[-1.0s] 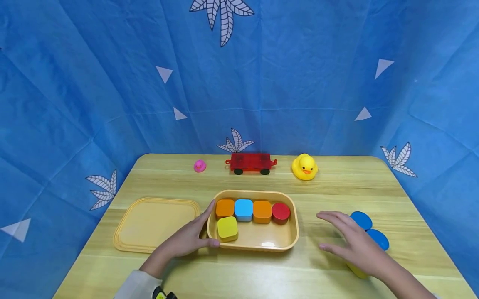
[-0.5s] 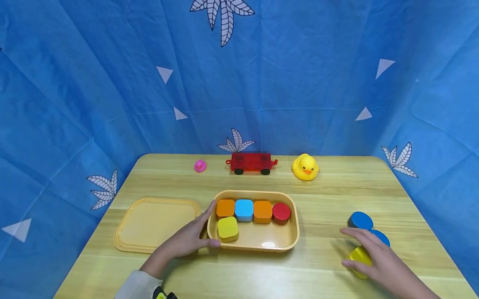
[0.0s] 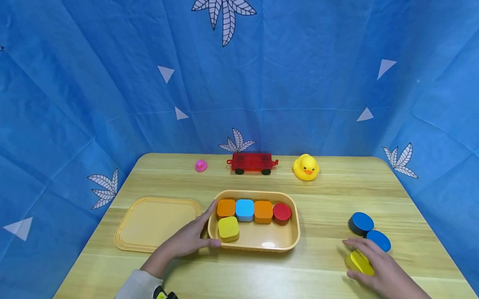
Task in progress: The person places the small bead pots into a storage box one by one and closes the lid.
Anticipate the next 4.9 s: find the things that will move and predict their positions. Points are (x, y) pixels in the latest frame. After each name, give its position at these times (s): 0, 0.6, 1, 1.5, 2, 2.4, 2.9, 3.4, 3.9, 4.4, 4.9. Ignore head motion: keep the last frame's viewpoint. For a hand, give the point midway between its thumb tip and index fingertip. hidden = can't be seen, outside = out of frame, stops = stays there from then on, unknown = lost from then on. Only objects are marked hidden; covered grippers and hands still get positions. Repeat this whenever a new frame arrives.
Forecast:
yellow square bead pot: (360, 262) (357, 259) (339, 243) (299, 224) (264, 221) (252, 224) (246, 228) stops
right hand: (343, 256) (344, 253) (326, 238) (292, 220) (262, 219) (250, 223) (243, 228) (242, 228) (243, 224) (264, 217) (308, 205)

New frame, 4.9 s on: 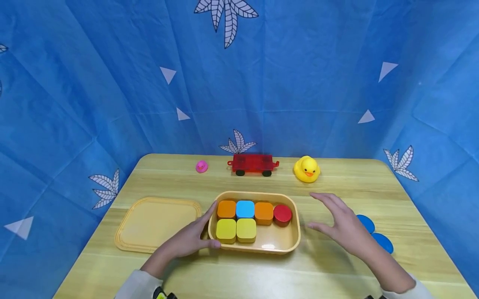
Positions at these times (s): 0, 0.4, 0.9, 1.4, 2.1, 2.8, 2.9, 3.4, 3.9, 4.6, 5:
blue round bead pot: (364, 223) (364, 223) (364, 223) (361, 225) (343, 217) (304, 214) (299, 214) (276, 222) (266, 229) stops
right hand: (309, 207) (342, 207) (350, 218) (353, 219) (336, 213) (299, 210) (293, 212) (271, 222) (260, 229) (260, 233) (259, 232)

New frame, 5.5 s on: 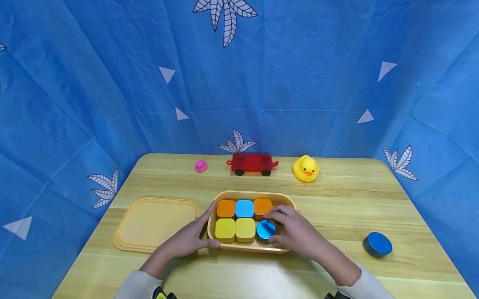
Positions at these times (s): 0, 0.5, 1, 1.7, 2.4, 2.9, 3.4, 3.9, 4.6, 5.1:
blue round bead pot: (378, 244) (378, 244) (378, 244) (378, 244) (376, 243) (360, 236) (337, 227) (312, 220) (287, 227) (285, 229)
right hand: (267, 228) (300, 217) (331, 217) (360, 230) (365, 235) (351, 230) (330, 222) (307, 215) (282, 225) (279, 228)

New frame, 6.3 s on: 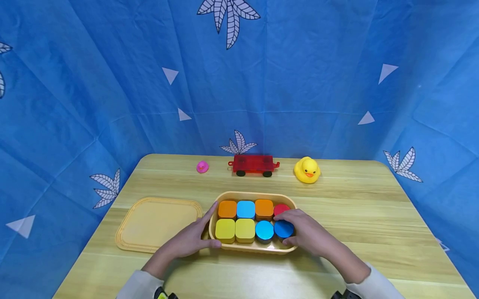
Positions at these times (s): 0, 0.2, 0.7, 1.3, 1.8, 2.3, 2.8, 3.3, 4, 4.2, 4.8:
right hand: (280, 229) (279, 230) (278, 229) (275, 221) (263, 211) (239, 198) (212, 190) (190, 185) (182, 191) stops

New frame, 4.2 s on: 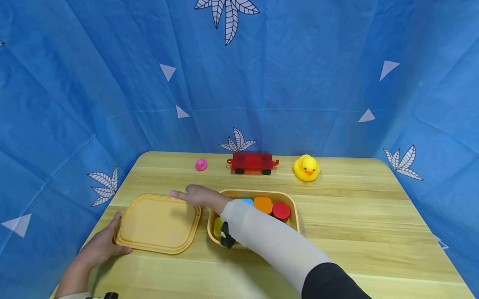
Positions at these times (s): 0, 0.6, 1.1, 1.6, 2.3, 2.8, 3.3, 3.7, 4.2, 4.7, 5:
beige storage box lid: (158, 223) (157, 221) (154, 214) (164, 206) (206, 197) (238, 201) (255, 206) (254, 207) (253, 199) stops
left hand: (130, 226) (128, 225) (123, 220) (133, 213) (175, 202) (204, 201) (213, 199) (213, 199) (212, 198) stops
right hand: (181, 190) (181, 188) (182, 177) (198, 170) (247, 177) (277, 185) (294, 188) (297, 184) (296, 196) (298, 199) (301, 199)

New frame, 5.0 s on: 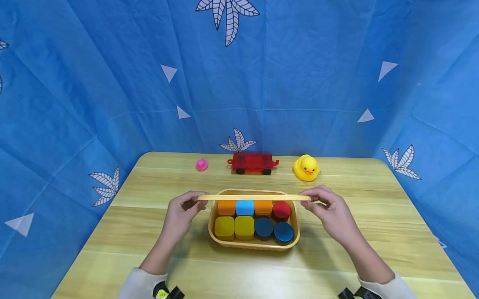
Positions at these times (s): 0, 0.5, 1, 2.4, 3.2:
beige storage box lid: (254, 198) (253, 202) (255, 210) (254, 216) (254, 217)
left hand: (210, 198) (208, 194) (213, 199) (216, 205) (216, 208)
right hand: (301, 199) (301, 201) (299, 201) (293, 207) (293, 210)

